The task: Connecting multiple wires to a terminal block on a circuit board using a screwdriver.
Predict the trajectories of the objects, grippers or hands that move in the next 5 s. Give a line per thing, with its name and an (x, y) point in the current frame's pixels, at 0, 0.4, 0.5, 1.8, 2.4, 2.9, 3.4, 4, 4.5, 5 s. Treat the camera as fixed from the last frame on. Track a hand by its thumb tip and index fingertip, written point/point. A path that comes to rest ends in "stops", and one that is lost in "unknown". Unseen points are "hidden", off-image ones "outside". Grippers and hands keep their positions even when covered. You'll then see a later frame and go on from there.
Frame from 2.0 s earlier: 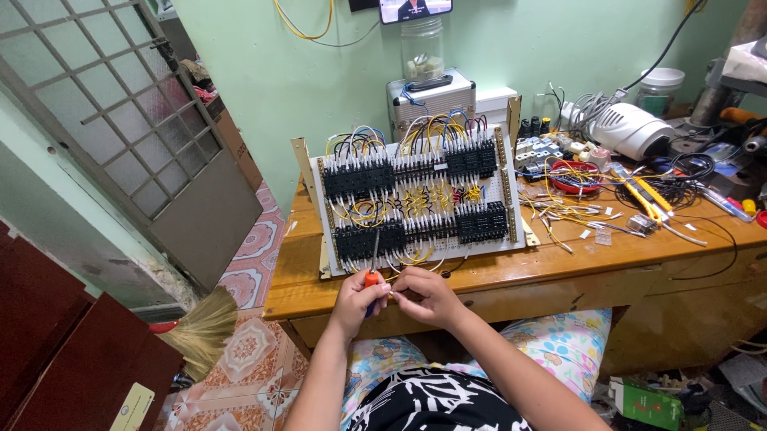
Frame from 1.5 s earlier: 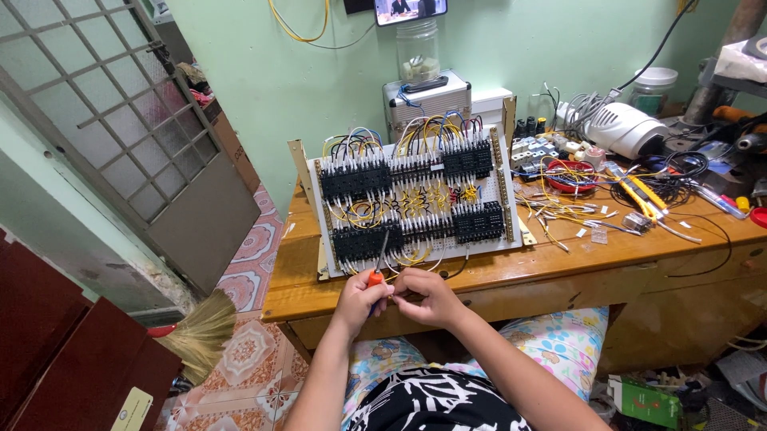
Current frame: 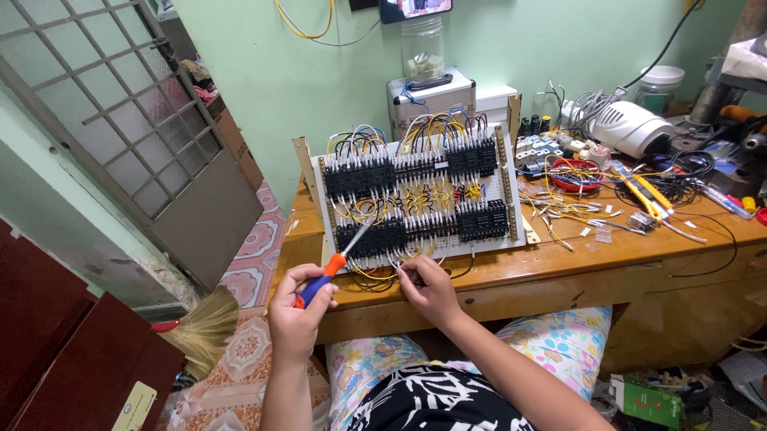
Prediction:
orange and blue screwdriver: (336, 263) (352, 265) (362, 263) hidden (381, 264) (383, 262) (376, 262) (378, 262) (522, 426) (507, 391)
black wire with white ends: (386, 289) (383, 290) (387, 288) (452, 278) (452, 278) (454, 277) (454, 278) (456, 279) (386, 291) (388, 287)
left hand: (331, 288)/(323, 273) (349, 276)/(331, 265) (362, 276)/(351, 266) (375, 277)/(383, 254) (390, 270)/(383, 246) (391, 269)/(381, 243) (391, 272)/(367, 232) (389, 265)/(376, 241) (479, 426)/outside (408, 421)/(414, 426)
right hand: (400, 274)/(401, 276) (399, 267)/(400, 268) (400, 266)/(400, 267) (395, 273)/(394, 272) (395, 274)/(396, 271) (395, 273)/(396, 272) (396, 274)/(395, 273) (395, 276)/(395, 275) (398, 276)/(399, 274) (407, 259)/(407, 259)

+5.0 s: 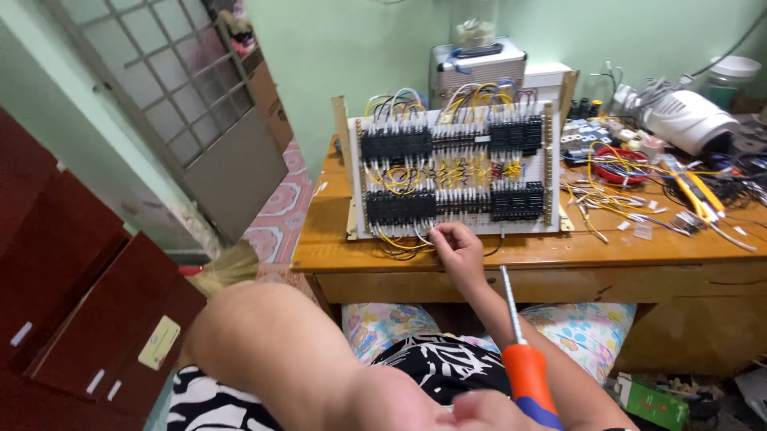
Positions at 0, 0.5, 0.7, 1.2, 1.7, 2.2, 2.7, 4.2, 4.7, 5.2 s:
orange and blue screwdriver: (525, 369) (389, 368) (353, 324) (356, 328) (358, 329) (364, 330) (356, 293) (364, 283) (366, 280) (386, 244)
black wire with white ends: (410, 257) (408, 258) (404, 256) (405, 259) (403, 260) (401, 259) (400, 260) (400, 261) (401, 263) (467, 261)
left hand: (422, 384)/(428, 390) (344, 401)/(341, 387) (318, 344)/(308, 338) (323, 335)/(312, 323) (326, 333)/(316, 321) (331, 329)/(324, 316) (333, 306)/(324, 287) (344, 294)/(336, 279) (347, 291)/(338, 278) (377, 261)/(369, 246)
right hand: (431, 232)/(431, 232) (420, 234)/(417, 237) (417, 236)/(417, 239) (417, 236)/(418, 244) (414, 236)/(415, 241) stops

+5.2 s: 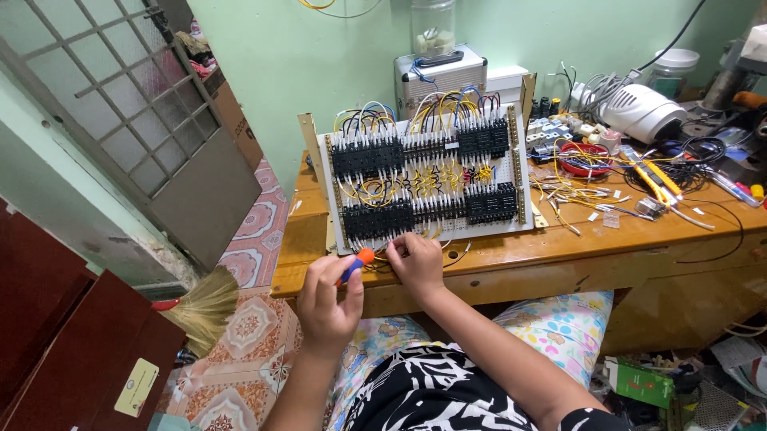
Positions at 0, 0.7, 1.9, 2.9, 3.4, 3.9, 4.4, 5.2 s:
orange and blue screwdriver: (364, 256) (376, 243) hidden (378, 240) (379, 242) (379, 241) (380, 239) (384, 245)
left hand: (356, 275)/(347, 260) (371, 259)/(370, 244) (390, 253)/(387, 238) (379, 257)/(377, 227) (379, 256)/(374, 241) (391, 256)/(391, 240) (381, 249)/(375, 219) (390, 257)/(381, 225)

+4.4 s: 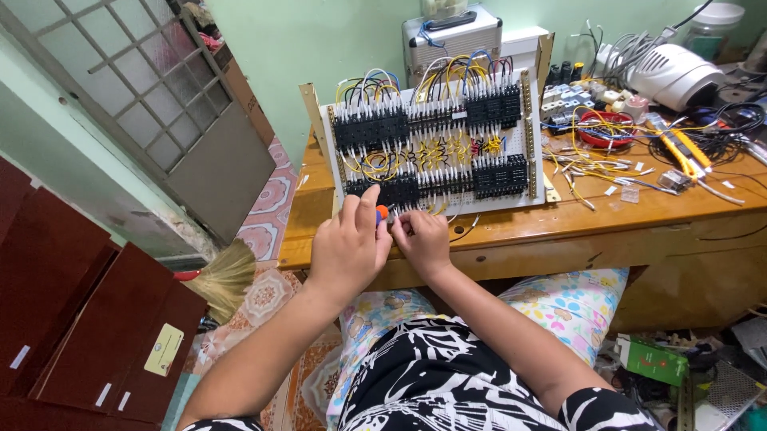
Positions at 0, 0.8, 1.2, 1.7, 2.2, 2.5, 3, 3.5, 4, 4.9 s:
left hand: (382, 222)/(376, 191) (392, 231)/(382, 197) (386, 232)/(382, 188) (394, 229)/(381, 196) (396, 233)/(388, 204) (388, 231)/(386, 203) (391, 234)/(387, 208) (388, 239)/(385, 211) (388, 236)/(384, 210) (380, 233)/(381, 210)
right hand: (396, 220)/(398, 224) (397, 219)/(399, 222) (396, 218)/(399, 222) (396, 219)/(398, 220) (397, 215)/(399, 209) stops

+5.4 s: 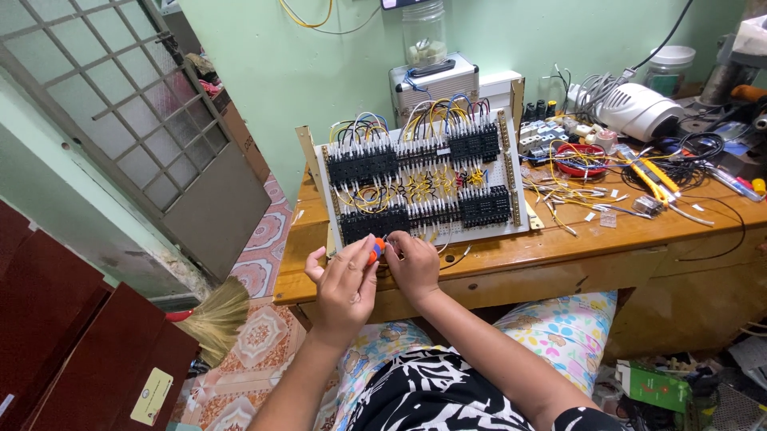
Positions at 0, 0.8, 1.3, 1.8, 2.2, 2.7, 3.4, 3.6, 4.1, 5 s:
orange and blue screwdriver: (378, 245) (376, 243) (374, 243) (340, 233) (285, 215) (294, 216) (300, 215) (301, 216) (299, 218) (446, 221)
black wire with white ends: (446, 267) (447, 266) (416, 263) (405, 260) (409, 252) (405, 255) (407, 256) (406, 258) (404, 260) hidden
left hand: (379, 263)/(377, 239) (382, 261)/(372, 234) (379, 263)/(370, 236) (299, 250)/(294, 239) (279, 236)/(279, 228) (285, 235)/(288, 233) (290, 234)/(290, 228) (291, 234)/(290, 227) (287, 239)/(283, 231) (445, 230)/(445, 213)
right hand: (387, 247)/(389, 241) (388, 250)/(390, 243) (440, 272)/(442, 271) (477, 263)/(476, 262) (472, 221)/(475, 220) (471, 218)/(470, 212) (464, 226)/(472, 212) (455, 229)/(461, 225) (457, 236)/(460, 234) (460, 230)/(469, 233)

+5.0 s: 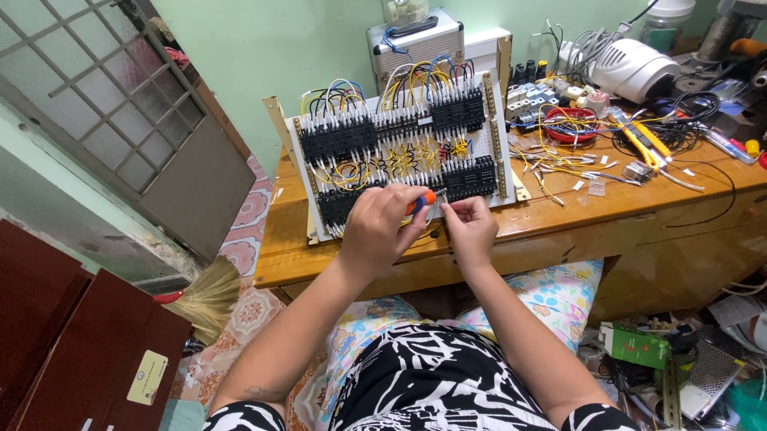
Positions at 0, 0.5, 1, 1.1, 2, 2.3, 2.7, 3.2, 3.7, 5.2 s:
orange and blue screwdriver: (427, 199) (439, 195) hidden hidden hidden hidden hidden hidden hidden (445, 198)
left hand: (426, 208)/(426, 190) (443, 203)/(442, 185) (454, 205)/(466, 185) (453, 204)/(467, 185) (460, 209)/(471, 178) (456, 212)/(475, 173) (460, 213)/(470, 175) (456, 207)/(466, 173) (456, 207)/(461, 184) (450, 208)/(445, 182)

